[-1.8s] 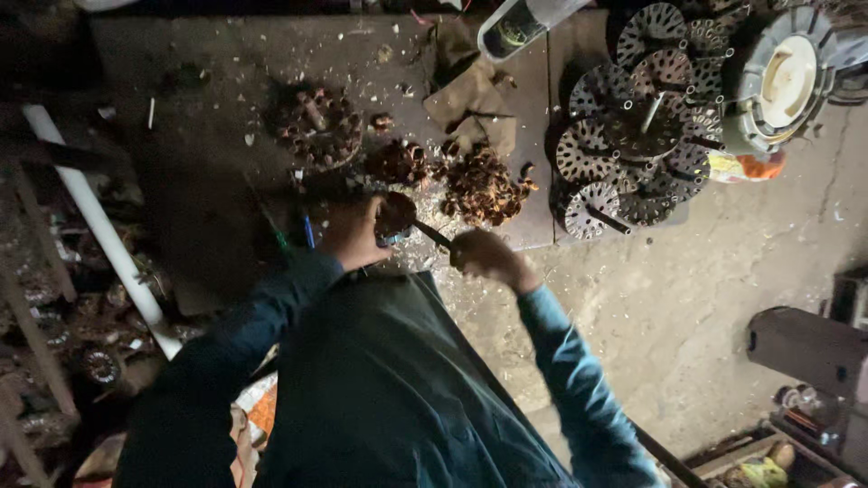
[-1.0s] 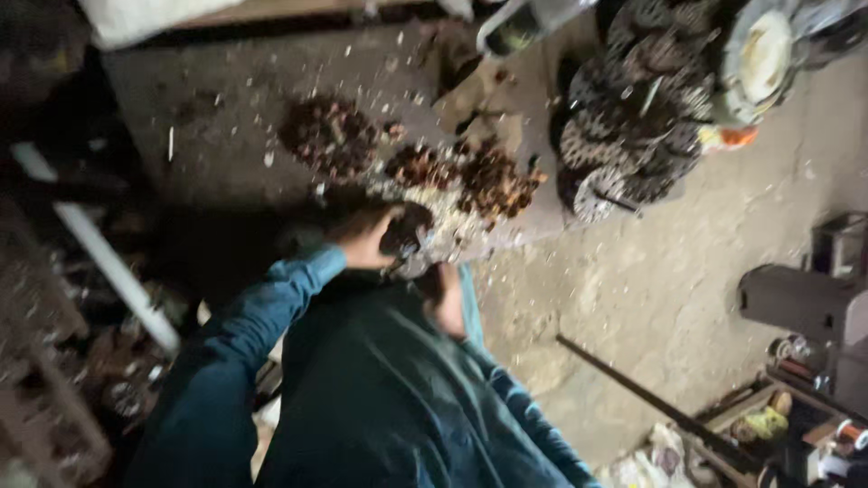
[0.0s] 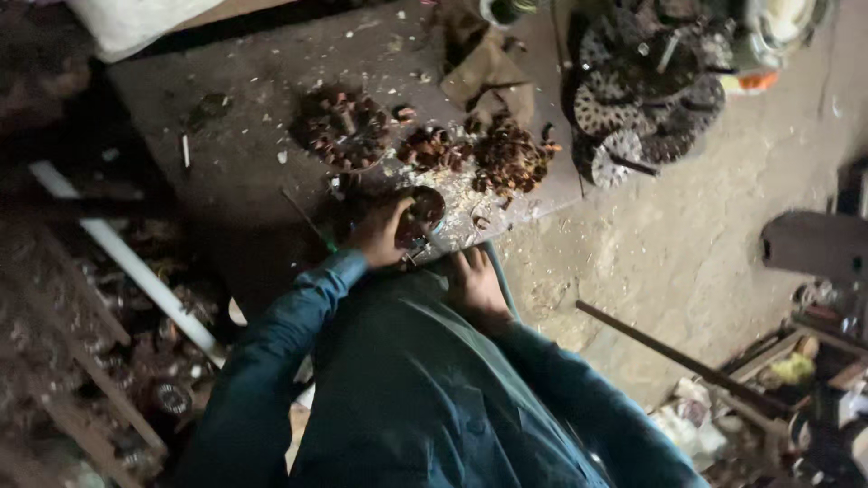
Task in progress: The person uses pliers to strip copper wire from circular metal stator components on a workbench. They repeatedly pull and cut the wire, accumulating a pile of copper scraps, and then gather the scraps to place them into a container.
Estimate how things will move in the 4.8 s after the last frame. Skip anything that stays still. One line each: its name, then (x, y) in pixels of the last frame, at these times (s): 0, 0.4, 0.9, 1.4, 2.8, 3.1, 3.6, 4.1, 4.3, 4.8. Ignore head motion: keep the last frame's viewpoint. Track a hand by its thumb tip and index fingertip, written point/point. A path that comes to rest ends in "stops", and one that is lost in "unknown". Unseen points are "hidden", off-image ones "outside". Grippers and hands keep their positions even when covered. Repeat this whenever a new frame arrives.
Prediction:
round metal stator with copper windings: (419, 216) (420, 221) (424, 221) (425, 232) (424, 224) (374, 247) (274, 216) (289, 207) stops
pliers with teal handles: (459, 232) (456, 238) (444, 240) (457, 229) (521, 251) (524, 264) (587, 154) (600, 146) stops
left hand: (410, 252)/(411, 205) (423, 260)/(411, 206) (424, 245)/(418, 198) (416, 249)/(415, 206) (415, 239)/(410, 219) (348, 246)/(329, 235) (272, 235)/(247, 230) (395, 178)/(383, 162) (393, 189)/(370, 175) (451, 142)/(437, 117)
right hand: (443, 283)/(445, 260) (468, 274)/(460, 269) (463, 261)/(463, 233) (457, 251)/(453, 242) (486, 256)/(468, 248) (497, 263)/(486, 255) (554, 167)/(566, 142) (516, 174)/(533, 140) (532, 159)/(539, 139) (534, 105)/(528, 91)

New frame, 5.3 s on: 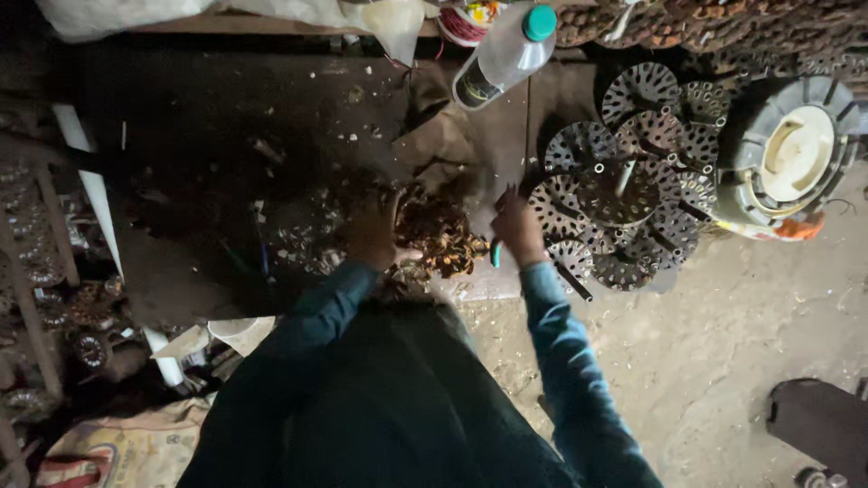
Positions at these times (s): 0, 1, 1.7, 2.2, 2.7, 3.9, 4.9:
large bunch of copper wire scraps: (437, 236) (460, 233) outside outside (335, 434) hidden hidden
left hand: (420, 258)/(395, 188) (446, 242)/(452, 190) (321, 449)/(249, 449) outside (340, 419)/(332, 437) (411, 482)/(403, 478) (392, 263)/(364, 232)
right hand: (495, 212)/(500, 194) (454, 236)/(459, 202) outside/(277, 487) outside (339, 424)/(326, 417) (405, 349)/(404, 334) (438, 215)/(431, 188)

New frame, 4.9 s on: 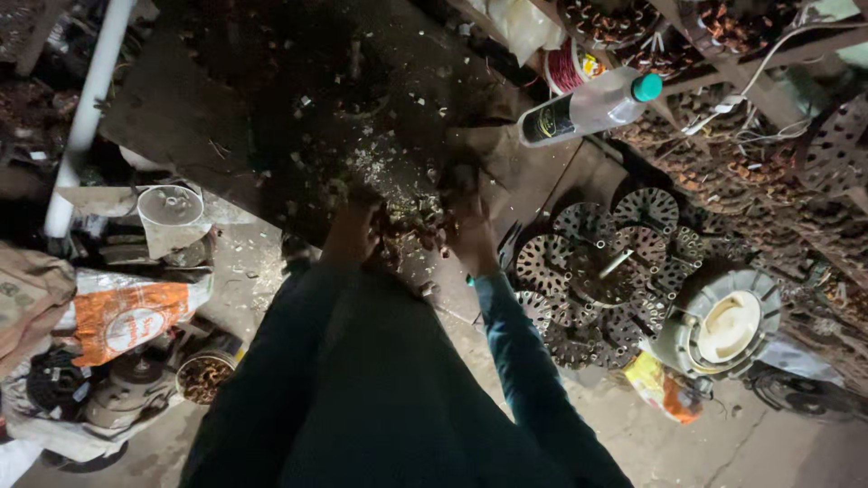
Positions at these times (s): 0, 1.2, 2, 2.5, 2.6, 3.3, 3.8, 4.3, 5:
handful of copper wire scraps: (411, 237) (429, 233) (412, 231) (420, 234) (427, 239) (433, 236) (437, 238) (438, 232) (432, 236)
brown cloth rag: (477, 163) (502, 169) (525, 169) (525, 169) (525, 169) (513, 173) (496, 182) stops
left hand: (381, 236)/(375, 194) (420, 253)/(412, 204) (347, 139)/(326, 113) (398, 259)/(397, 222) (406, 263)/(408, 225) (430, 270)/(408, 213) (439, 268)/(418, 204) (429, 257)/(418, 214) (423, 247)/(418, 218)
right hand: (445, 219)/(453, 194) (469, 209)/(490, 194) (458, 237)/(487, 210) (438, 222)/(454, 188) (454, 210)/(468, 183) (475, 210)/(479, 193) (470, 231)/(481, 216) (426, 252)/(448, 212) (426, 246)/(434, 216)

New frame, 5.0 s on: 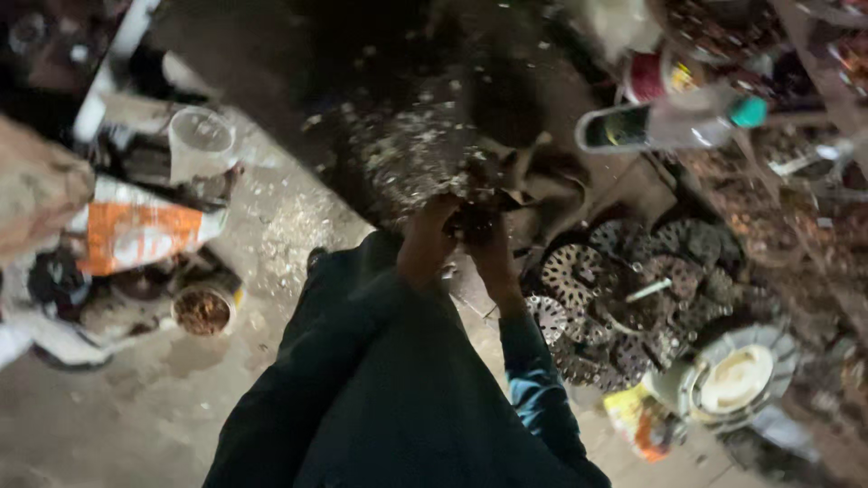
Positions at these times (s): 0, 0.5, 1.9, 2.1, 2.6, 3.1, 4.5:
handful of copper wire scraps: (469, 221) (172, 342) (192, 318) (189, 321) hidden hidden hidden
left hand: (456, 230)/(458, 200) (200, 344)/(161, 334) (210, 314)/(200, 326) (217, 328)/(210, 338) (259, 432)/(259, 442) (203, 377)/(191, 369) (482, 210)/(482, 202)
right hand: (458, 230)/(472, 201) (213, 325)/(196, 292) (215, 292)/(192, 290) (198, 287)/(184, 284) (244, 281)/(247, 274) (485, 335)/(488, 331) (489, 203)/(480, 207)

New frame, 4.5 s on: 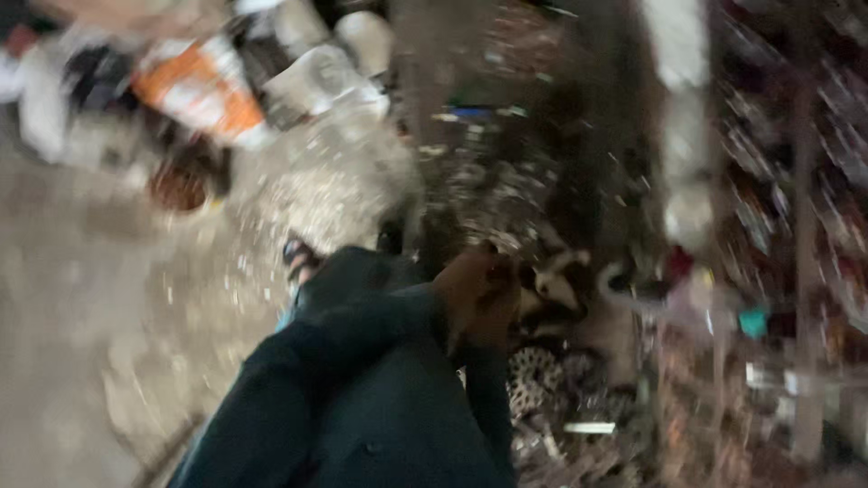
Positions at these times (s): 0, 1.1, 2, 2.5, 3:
small handful of copper wire scraps: (499, 275) (214, 201) (232, 183) hidden hidden
left hand: (500, 275)/(503, 271) (185, 286)/(200, 277) (194, 274)/(204, 262) (144, 321)/(152, 290) (203, 465)/(220, 433)
right hand: (501, 279)/(493, 276) (201, 191)/(200, 193) (229, 179)/(230, 183) (167, 269)/(180, 262) (249, 285)/(250, 283)

